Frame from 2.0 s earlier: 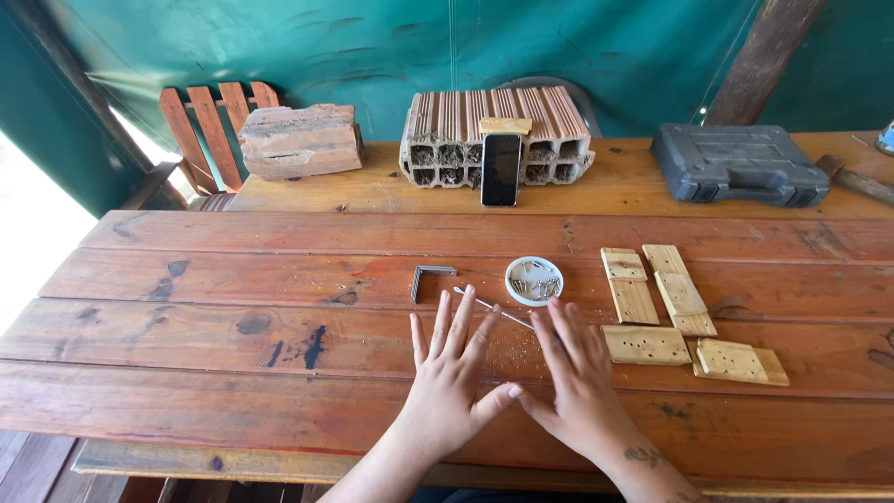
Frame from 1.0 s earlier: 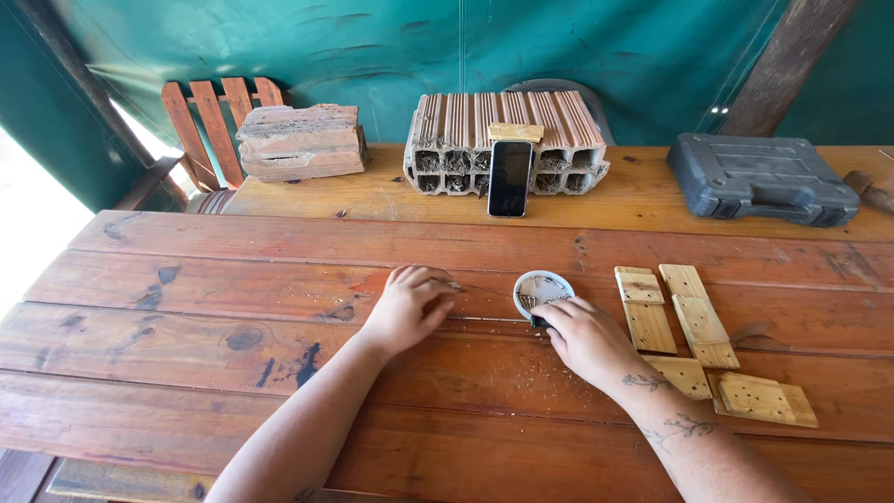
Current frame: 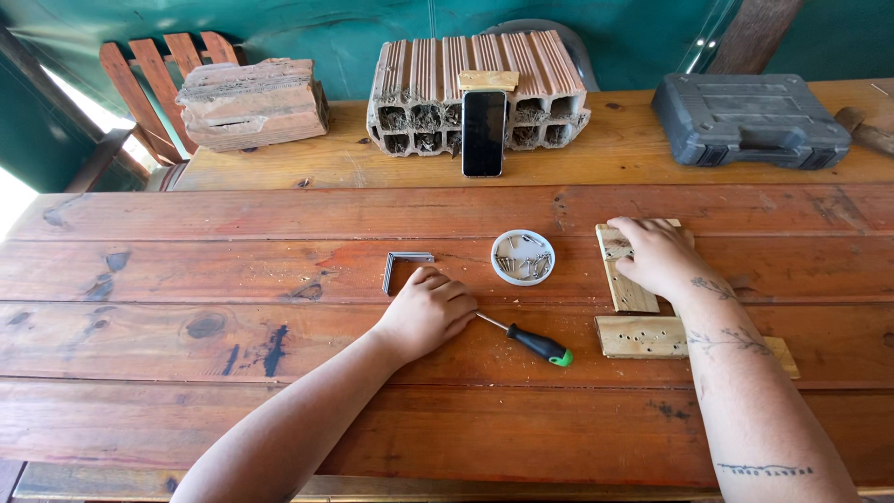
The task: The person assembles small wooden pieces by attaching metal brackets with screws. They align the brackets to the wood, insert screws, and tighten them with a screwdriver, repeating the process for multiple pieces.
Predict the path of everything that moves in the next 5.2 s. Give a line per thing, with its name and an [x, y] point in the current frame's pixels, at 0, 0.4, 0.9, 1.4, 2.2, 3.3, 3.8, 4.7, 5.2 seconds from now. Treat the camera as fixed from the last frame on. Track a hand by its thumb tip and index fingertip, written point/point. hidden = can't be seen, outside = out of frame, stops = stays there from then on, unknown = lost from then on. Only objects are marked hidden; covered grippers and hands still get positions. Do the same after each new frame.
black and green screwdriver: [515, 333] [523, 301] [492, 309] stops
small wooden block: [616, 242] [613, 245] [501, 350] [490, 334] [488, 332] [474, 296] [484, 309] [474, 297] [473, 299]
metal L-bracket: [393, 256] [393, 256] [394, 257] [396, 257] [510, 299] [520, 327] [522, 332] [497, 335] [497, 337]
left hand: [475, 313]/[468, 306] [471, 292]/[464, 288] [453, 281]/[457, 272] [396, 282]/[381, 270] [471, 297]/[469, 302] [498, 331]/[476, 266] [498, 320]/[496, 296] [491, 303]/[487, 299] [489, 303]/[484, 299]
right hand: [622, 258]/[612, 223] [612, 265]/[603, 220] [511, 372]/[486, 330] [507, 350]/[484, 315] [507, 316]/[499, 291] [508, 313]/[512, 294] [505, 316]/[506, 304] [501, 328]/[497, 301] [496, 331]/[493, 308]

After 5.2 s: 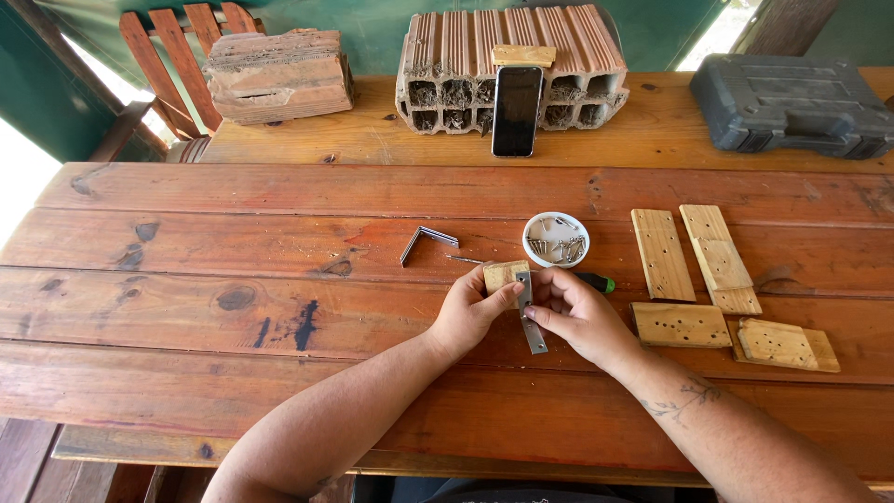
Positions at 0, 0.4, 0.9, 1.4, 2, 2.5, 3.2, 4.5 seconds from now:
small metal screw: hidden hidden hidden hidden hidden [559, 242] [515, 279] [516, 278]
left hand: [522, 283]/[516, 278] [530, 291]/[521, 282] [532, 296]/[522, 282] [533, 297]/[522, 282] [528, 300]/[518, 284] [526, 294]/[512, 285] [521, 292]/[508, 282] [515, 288]/[509, 263]
right hand: [527, 311]/[525, 289] [529, 315]/[528, 293] [529, 314]/[528, 293] [529, 317]/[527, 293] [571, 244]/[565, 239] [556, 250]/[559, 243] [523, 280]/[523, 282] [521, 281]/[522, 278]

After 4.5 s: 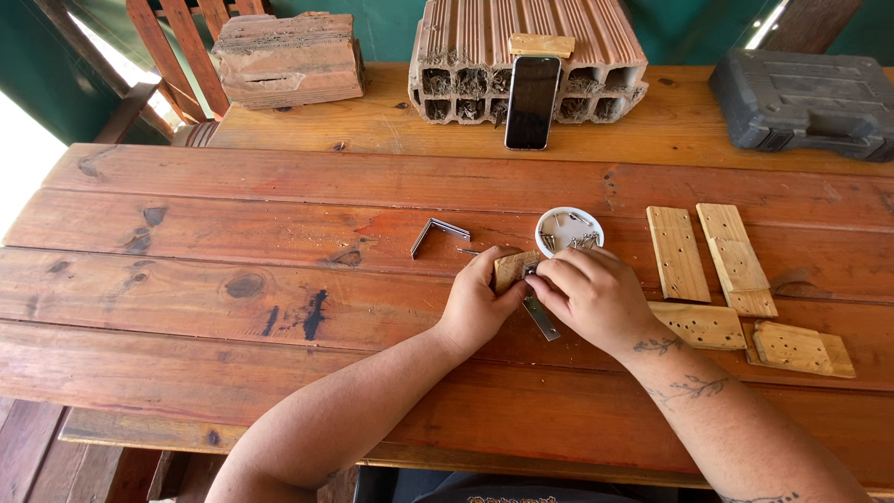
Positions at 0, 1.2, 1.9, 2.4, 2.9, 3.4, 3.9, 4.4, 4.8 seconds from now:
black and green screwdriver: [471, 251] [560, 286] [561, 287] [561, 290] [570, 281] [560, 298] [560, 298] [560, 298] hidden
small wooden block: [514, 270] [432, 206] [443, 210] [448, 212] [437, 208] [462, 223] [476, 233] [484, 240] [488, 245]
metal L-bracket: [535, 310] [460, 233] [464, 239] [466, 240] [467, 232] [489, 255] [499, 266] [505, 275] [508, 286]
small metal screw: [529, 272] [449, 206] [457, 211] [461, 213] [453, 205] [479, 222] [492, 233] [498, 240] [502, 243]
left hand: [527, 282]/[521, 257] [447, 219]/[438, 198] [454, 218]/[445, 193] [458, 221]/[449, 195] [462, 218]/[447, 198] [484, 234]/[474, 216] [497, 252]/[486, 238] [505, 256]/[491, 245] [508, 258]/[490, 251]
right hand: [535, 276]/[536, 273] [571, 311]/[567, 288] [573, 308]/[568, 281] [575, 300]/[569, 288] [581, 300]/[571, 273] [566, 290]/[560, 272] [555, 240]/[555, 237] [529, 269]/[524, 262] [519, 277]/[521, 278]

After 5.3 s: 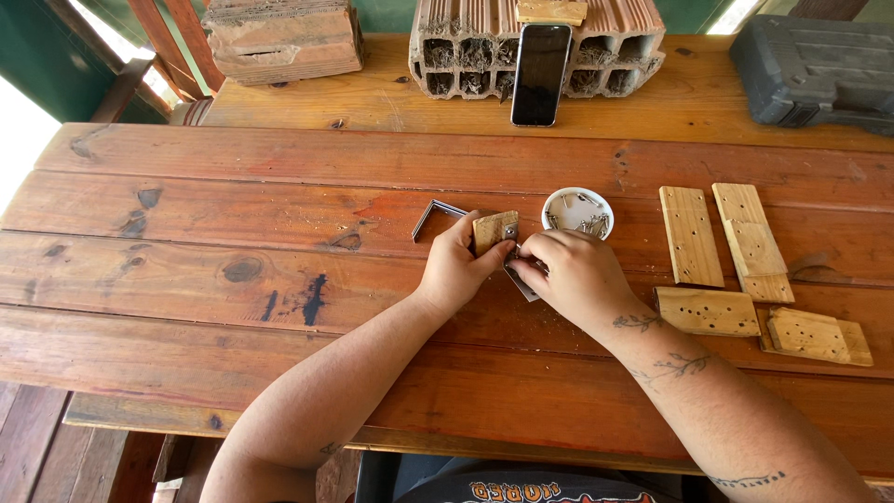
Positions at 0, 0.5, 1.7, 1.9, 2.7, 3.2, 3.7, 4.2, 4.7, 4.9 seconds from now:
small wooden block: [494, 231] [495, 231] [450, 198] [449, 197] [450, 197] [447, 196] [451, 197] stops
metal L-bracket: [513, 274] [512, 276] [473, 230] stops
small metal screw: [510, 231] [511, 231] [465, 196] [463, 196] [462, 196] [460, 193] [463, 195] stops
small metal screw: [515, 250] hidden [473, 219] stops
left hand: [513, 244]/[497, 227] [511, 248]/[500, 225] [469, 207]/[455, 186] [466, 205]/[449, 182] [465, 212]/[451, 183] [462, 211]/[449, 180] [464, 212]/[451, 180] [464, 211]/[452, 180] stops
right hand: [519, 263]/[525, 257] [512, 264]/[519, 251] [601, 308]/[593, 279] [606, 312]/[592, 288] [602, 308]/[593, 283] [595, 306]/[601, 290] [589, 309]/[599, 293] [588, 305]/[592, 291] [590, 304]/[589, 293] [578, 321]/[589, 299]

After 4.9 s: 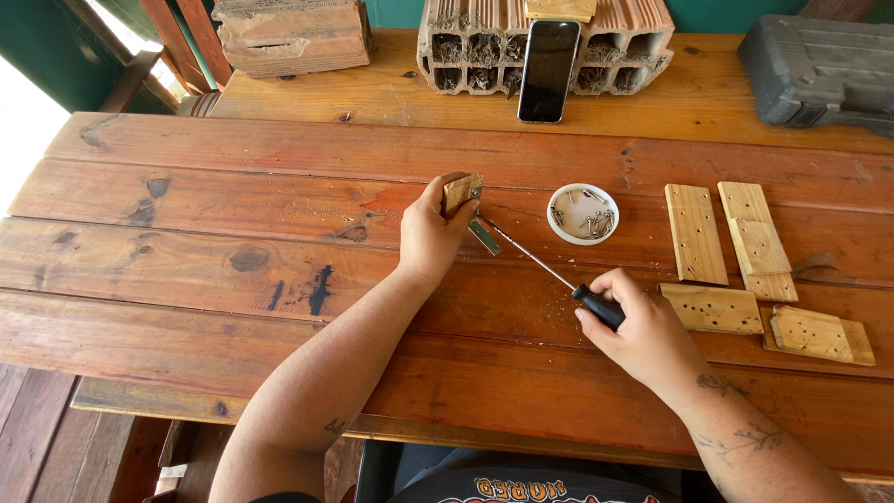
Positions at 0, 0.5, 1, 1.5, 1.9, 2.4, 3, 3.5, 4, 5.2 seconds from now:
right hand: [582, 315]/[594, 293] [584, 305]/[579, 305] [578, 304]/[559, 322] [582, 295]/[565, 307] [580, 297]/[570, 309] [582, 296]/[569, 314] [586, 295]/[565, 306] [582, 297]/[569, 313] [575, 307]/[575, 297] [581, 301]/[575, 309]

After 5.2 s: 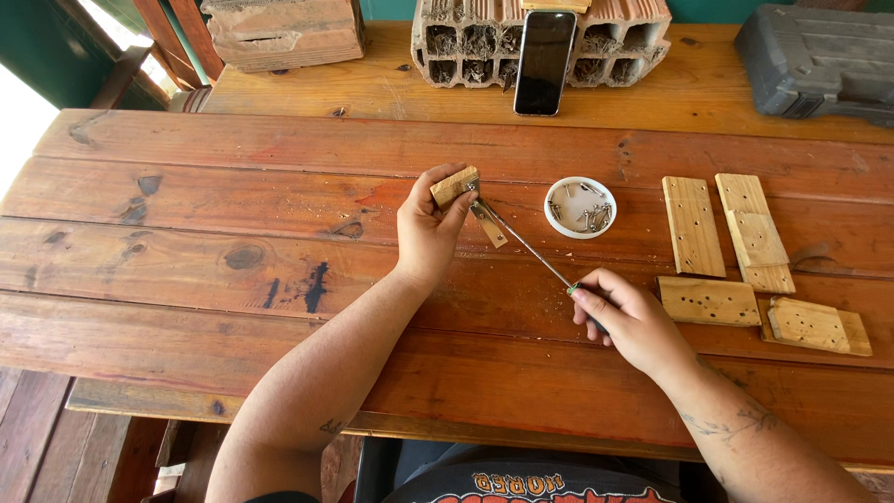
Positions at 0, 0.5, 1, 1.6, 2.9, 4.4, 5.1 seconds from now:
small wooden block: [454, 184] [456, 187] [458, 187] [460, 187] [455, 185] [457, 185] [463, 205]
metal L-bracket: [481, 214] [481, 217] [483, 216] [482, 216] [475, 218] [482, 219] [487, 253]
small metal screw: [472, 186] [473, 189] [475, 187] [475, 188] [471, 181] [474, 185] [471, 208]
left hand: [470, 195]/[455, 167] [471, 197]/[458, 169] [472, 198]/[458, 169] [473, 197]/[460, 162] [470, 198]/[457, 167] [475, 196]/[460, 166] [477, 226]/[490, 183]
right hand: [578, 294]/[572, 301] [577, 295]/[572, 301] [578, 309]/[572, 297] [573, 298]/[561, 297] [577, 292]/[563, 268] [591, 298]/[562, 281] [584, 287]/[578, 259]

